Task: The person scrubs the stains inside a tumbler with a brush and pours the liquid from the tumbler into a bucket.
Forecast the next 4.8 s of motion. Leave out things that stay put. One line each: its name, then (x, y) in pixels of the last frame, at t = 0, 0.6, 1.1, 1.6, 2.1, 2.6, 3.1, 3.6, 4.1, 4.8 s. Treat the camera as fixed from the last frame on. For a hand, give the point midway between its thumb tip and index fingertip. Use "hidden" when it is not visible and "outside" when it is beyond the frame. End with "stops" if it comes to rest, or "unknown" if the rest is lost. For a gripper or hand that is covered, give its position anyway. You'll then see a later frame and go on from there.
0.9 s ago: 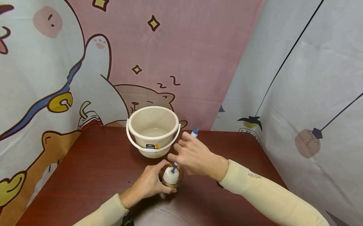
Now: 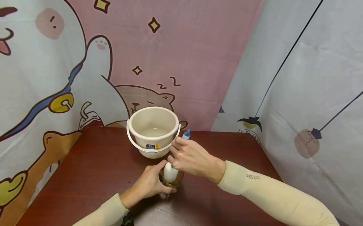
right hand: (180, 155) (183, 153) (186, 158) (186, 161) (185, 161) (183, 159) (183, 155) (184, 154) (185, 159) (183, 164)

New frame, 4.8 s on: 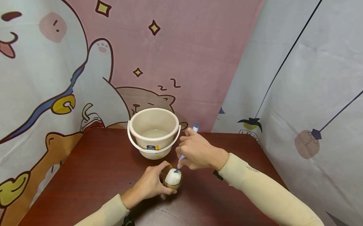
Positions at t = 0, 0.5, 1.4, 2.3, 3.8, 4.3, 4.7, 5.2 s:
blue-handled sponge brush: (182, 158) (180, 158) (189, 152) (195, 152) (202, 153) (208, 150) (209, 148) (211, 147)
right hand: (183, 164) (183, 162) (192, 155) (198, 154) (207, 155) (212, 152) (215, 149) (218, 147)

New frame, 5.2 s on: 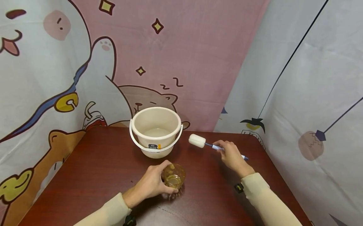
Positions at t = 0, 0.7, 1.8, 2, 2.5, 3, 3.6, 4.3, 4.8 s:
right hand: (221, 147) (221, 147) (219, 154) (217, 154) (210, 145) (198, 137) (189, 128) (180, 123) (173, 120)

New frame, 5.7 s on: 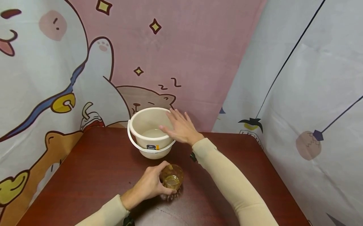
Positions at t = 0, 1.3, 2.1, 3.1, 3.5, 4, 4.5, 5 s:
amber glass tumbler: (171, 178) (172, 174) (161, 158) (149, 135) (145, 127) (142, 120) (138, 118) (137, 118)
left hand: (178, 181) (178, 178) (168, 158) (154, 137) (150, 129) (146, 121) (141, 118) (142, 118)

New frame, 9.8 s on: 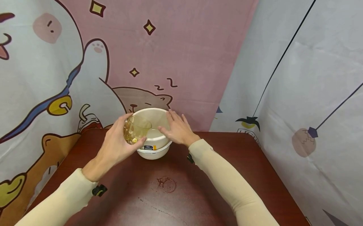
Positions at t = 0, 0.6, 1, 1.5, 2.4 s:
amber glass tumbler: (137, 129) (144, 144) (152, 155) (159, 166) (166, 176)
left hand: (142, 127) (150, 143) (157, 153) (164, 166) (171, 176)

